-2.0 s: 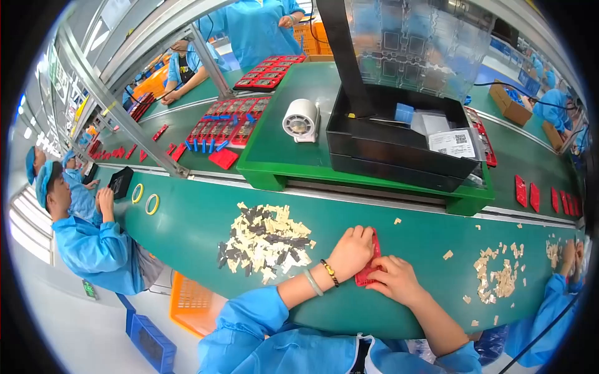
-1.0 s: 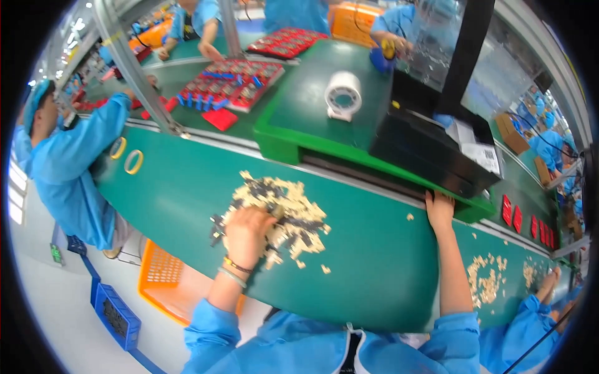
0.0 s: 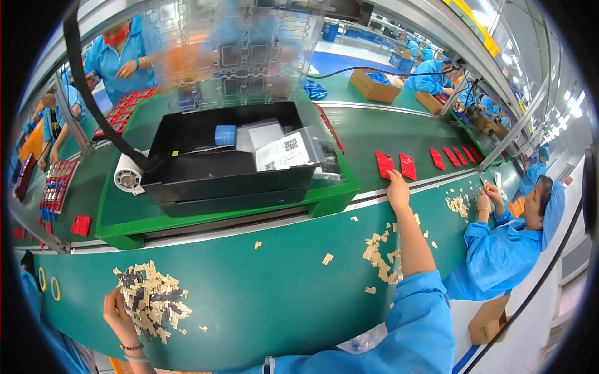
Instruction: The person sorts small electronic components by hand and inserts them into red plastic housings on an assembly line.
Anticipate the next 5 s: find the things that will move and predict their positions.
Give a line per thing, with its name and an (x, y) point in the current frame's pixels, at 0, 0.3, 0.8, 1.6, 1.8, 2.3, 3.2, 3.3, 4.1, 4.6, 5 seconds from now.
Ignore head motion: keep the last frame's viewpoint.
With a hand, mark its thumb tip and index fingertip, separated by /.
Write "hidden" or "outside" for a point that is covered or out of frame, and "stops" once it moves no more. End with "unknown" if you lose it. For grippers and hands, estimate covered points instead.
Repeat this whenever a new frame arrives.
red plastic housing: (408, 166) (404, 168) (350, 233) (245, 292) (245, 292) (245, 292) (245, 292) (245, 292) (253, 291) stops
small black adhesive piece: hidden hidden (188, 252) (226, 276) (228, 276) (236, 292) (241, 305) (241, 305) (243, 267) stops
left hand: (117, 296)/(118, 292) (136, 286)/(140, 284) (188, 262)/(195, 257) (230, 284)/(222, 269) (229, 284)/(237, 283) (234, 298)/(235, 291) (237, 309)/(237, 305) (238, 307)/(235, 306) (249, 303)/(240, 284) stops
right hand: (392, 185)/(390, 170) (402, 183)/(407, 170) (358, 253)/(354, 250) (234, 278)/(228, 270) (231, 278)/(230, 276) (242, 293)/(238, 288) (243, 311)/(248, 302) (244, 311)/(248, 302) (245, 264)/(248, 266) stops

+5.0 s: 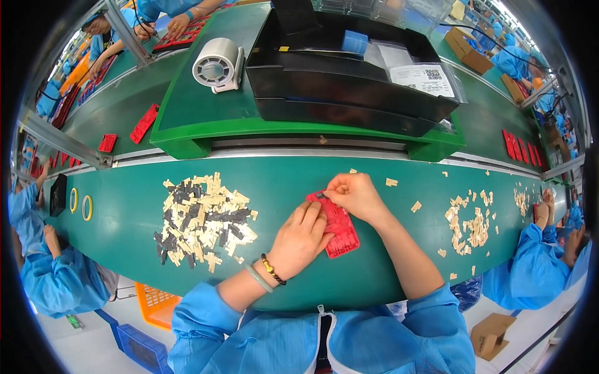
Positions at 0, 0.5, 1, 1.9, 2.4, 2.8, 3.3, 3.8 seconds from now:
left hand: (329, 235)/(325, 213) (330, 229)/(327, 207) (333, 211)/(328, 189) (213, 207)/(210, 198) (237, 208)/(239, 179) (386, 222)/(397, 181) (359, 248)/(371, 211) (190, 205)/(173, 181)
right hand: (327, 193)/(331, 194) (337, 203)/(339, 192) (339, 257)/(341, 244) (398, 197)/(413, 170) (396, 251)/(406, 218) (499, 214)/(504, 209) (417, 239)/(421, 207) (236, 213)/(232, 172)

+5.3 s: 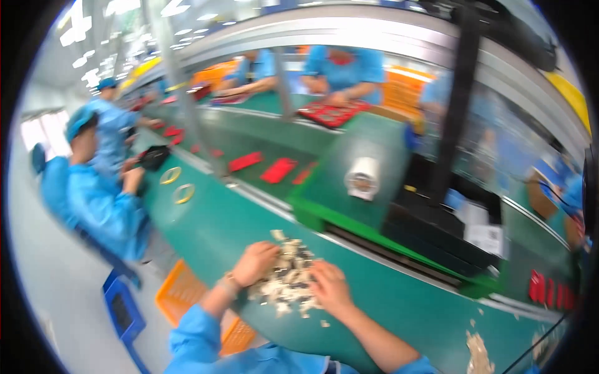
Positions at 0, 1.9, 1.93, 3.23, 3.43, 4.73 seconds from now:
small black adhesive piece: hidden (359, 280) (360, 280) (351, 282) (346, 281) (362, 307)
left hand: (271, 261)/(277, 249) (350, 279)/(352, 277) (351, 278)/(353, 274) (348, 290)/(349, 287) (342, 289)/(343, 287) (352, 309)/(357, 303)
right hand: (308, 284)/(309, 270) (358, 285)/(358, 278) (358, 285)/(359, 279) (354, 288)/(356, 285) (348, 286)/(351, 284) (360, 318)/(366, 309)

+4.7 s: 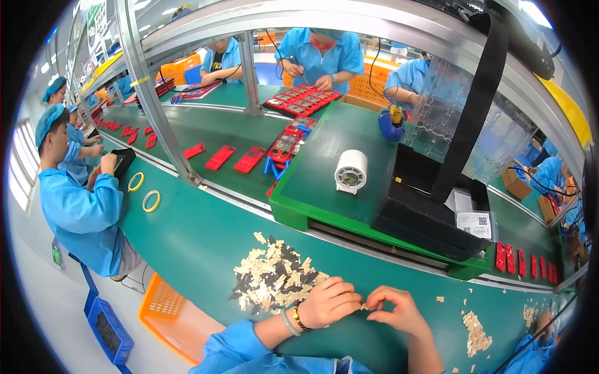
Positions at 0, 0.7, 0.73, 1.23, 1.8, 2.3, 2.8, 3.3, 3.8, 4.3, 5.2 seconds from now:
red plastic housing: (510, 259) (510, 259) (510, 259) (510, 259) (510, 259) (507, 263) (412, 306) (416, 301) (401, 303) (389, 318) (404, 306)
small black adhesive piece: (364, 306) (360, 310) (359, 310) (352, 293) (347, 292) (353, 292) (360, 292) (376, 308) (389, 302) (384, 305) (381, 299)
left hand: (354, 309)/(359, 303) (353, 314)/(356, 311) (352, 314)/(356, 311) (344, 298)/(349, 292) (339, 295)/(344, 291) (344, 287)/(347, 283) (351, 296)/(357, 279) (367, 314)/(376, 294) (378, 319)/(378, 302) (378, 312)/(379, 305) (373, 329)/(378, 310)
right hand: (362, 317)/(368, 307) (358, 317)/(368, 310) (358, 317)/(369, 310) (383, 313)/(389, 311) (412, 300)/(431, 280) (500, 279)/(503, 273) (391, 345)/(392, 338) (378, 312)/(386, 309) (390, 305)/(395, 303) (385, 310)/(392, 307) (387, 298)/(391, 298)

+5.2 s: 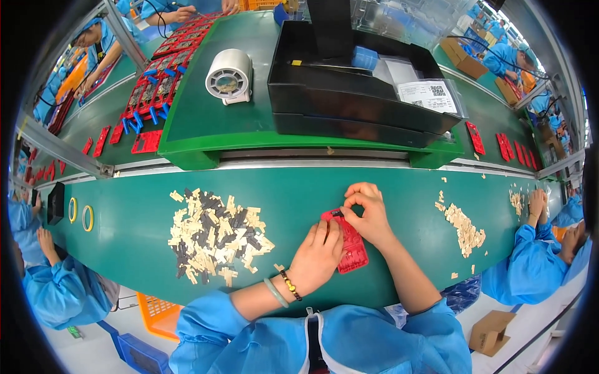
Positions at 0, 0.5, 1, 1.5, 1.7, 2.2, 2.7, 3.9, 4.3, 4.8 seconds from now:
red plastic housing: (346, 242) (347, 244) (344, 237) (345, 249) (347, 252) (373, 220) hidden hidden hidden hidden
red plastic housing: (475, 137) (475, 137) (475, 137) (475, 137) (475, 137) (475, 137) (475, 137) (319, 240) (323, 244) (323, 244)
left hand: (341, 251)/(338, 229) (340, 251)/(338, 228) (336, 242)/(337, 225) (344, 230)/(345, 213) (347, 228)/(347, 211) (332, 244)/(331, 205) (222, 233)/(202, 207) (231, 216)/(232, 209) (311, 219)/(315, 216) (314, 227)/(316, 222)
right hand: (344, 211)/(349, 210) (342, 214)/(346, 211) (351, 223)/(350, 211) (352, 268)/(357, 254) (354, 272)/(357, 259) (355, 250)/(359, 241) (402, 197)/(398, 185) (331, 270)/(328, 256) (312, 216)/(313, 214) (324, 221)/(320, 216)

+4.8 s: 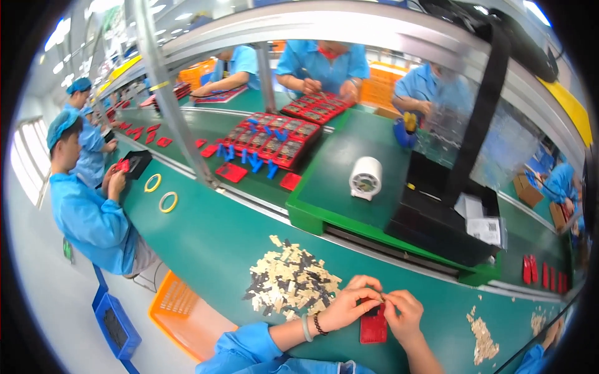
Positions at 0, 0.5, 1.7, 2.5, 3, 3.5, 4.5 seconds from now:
small black adhesive piece: (383, 296) (424, 312) hidden (376, 295) (373, 296) (372, 296) hidden
left hand: (376, 304)/(378, 301) (371, 322)/(375, 316) (367, 308)/(378, 296) (370, 333)/(374, 311) (371, 333)/(374, 310) (372, 333)/(374, 311) (374, 319)/(377, 301)
right hand: (384, 302)/(383, 297) (426, 315)/(430, 310) (373, 312)/(379, 301) (380, 295)/(384, 295) (379, 297)/(383, 296) (379, 296)/(383, 296) (384, 309)/(386, 298)

